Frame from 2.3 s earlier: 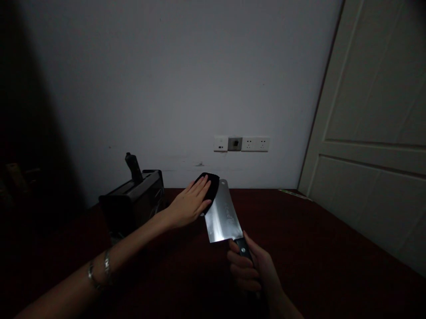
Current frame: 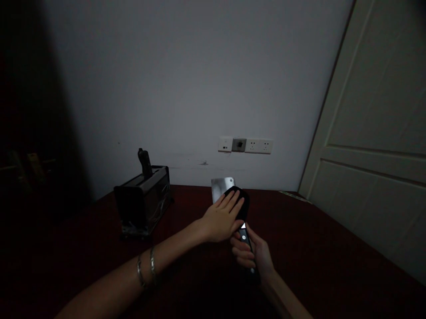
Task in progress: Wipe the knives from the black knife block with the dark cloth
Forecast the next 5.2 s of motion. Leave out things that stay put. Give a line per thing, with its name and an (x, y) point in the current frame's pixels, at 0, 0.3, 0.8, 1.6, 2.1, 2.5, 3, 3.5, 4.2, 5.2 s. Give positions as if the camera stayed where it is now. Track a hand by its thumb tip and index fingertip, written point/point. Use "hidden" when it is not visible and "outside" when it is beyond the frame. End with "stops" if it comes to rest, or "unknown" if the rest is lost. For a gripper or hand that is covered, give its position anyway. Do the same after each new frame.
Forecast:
dark cloth: (237, 203) (230, 191) (230, 192) (229, 198) (228, 196) (232, 207) (221, 193) (221, 191) (235, 202) (222, 183)
left hand: (242, 219)/(242, 198) (238, 206)/(235, 186) (238, 206)/(236, 186) (237, 214)/(237, 194) (236, 211)/(234, 191) (236, 223)/(235, 201) (228, 208)/(226, 188) (226, 206)/(226, 188) (236, 222)/(240, 199) (231, 194)/(229, 177)

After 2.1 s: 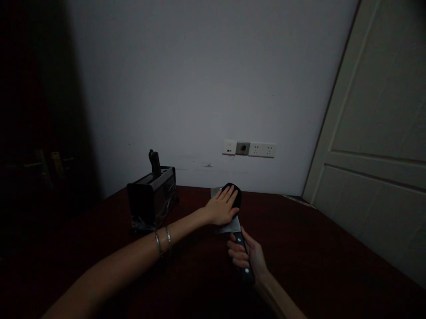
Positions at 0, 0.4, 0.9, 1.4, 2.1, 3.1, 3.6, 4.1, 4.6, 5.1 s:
steel cleaver with black handle: (234, 225) (235, 223) (235, 219) (236, 218) (237, 223) (231, 220) (230, 220) (231, 221) (233, 216) (243, 218)
dark cloth: (231, 197) (234, 207) (224, 193) (225, 191) (237, 201) (226, 184) (226, 183) (229, 187) (221, 185) (235, 201)
left hand: (238, 210)/(237, 192) (238, 222)/(238, 201) (231, 208)/(229, 189) (229, 206)/(229, 188) (238, 220)/(242, 199) (234, 194)/(232, 178) (234, 196)/(233, 179) (236, 202)/(237, 184) (227, 198)/(228, 182) (236, 221)/(241, 200)
right hand: (239, 228)/(236, 240) (241, 226)/(237, 239) (244, 226)/(241, 238) (245, 224)/(243, 235) (244, 226)/(241, 240) (242, 227)/(240, 241) (243, 227)/(241, 243) (242, 227)/(239, 240) (244, 225)/(242, 239) (249, 223)/(246, 234)

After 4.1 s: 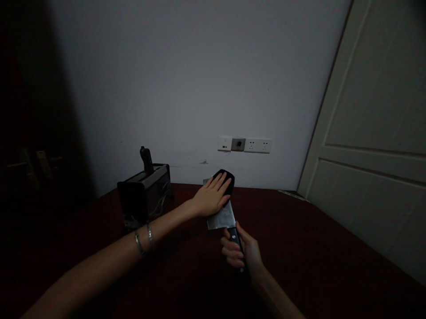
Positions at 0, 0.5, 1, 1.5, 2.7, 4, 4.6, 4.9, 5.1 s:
steel cleaver with black handle: (224, 218) (226, 213) (236, 214) (236, 217) (222, 220) (229, 219) (232, 219) (233, 218) (228, 214)
dark cloth: (223, 183) (215, 182) (228, 197) (232, 198) (220, 182) (225, 188) (231, 192) (230, 191) (222, 179)
left hand: (230, 198)/(231, 181) (221, 195)/(222, 178) (229, 218)/(235, 196) (234, 215)/(237, 194) (229, 193)/(230, 182) (230, 207)/(233, 187) (237, 210)/(240, 191) (237, 208)/(240, 189) (228, 191)/(229, 174)
right hand: (235, 223)/(232, 237) (237, 222)/(234, 235) (242, 219)/(239, 230) (239, 221)/(235, 232) (235, 225)/(230, 240) (238, 222)/(234, 236) stops

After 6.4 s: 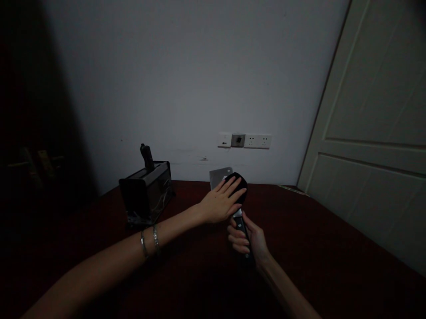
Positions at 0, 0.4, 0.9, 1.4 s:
dark cloth: (235, 188) (222, 170) (230, 188) (241, 199)
left hand: (240, 206)/(246, 190) (227, 181)/(227, 164) (230, 207)/(236, 188) (231, 219)/(245, 204)

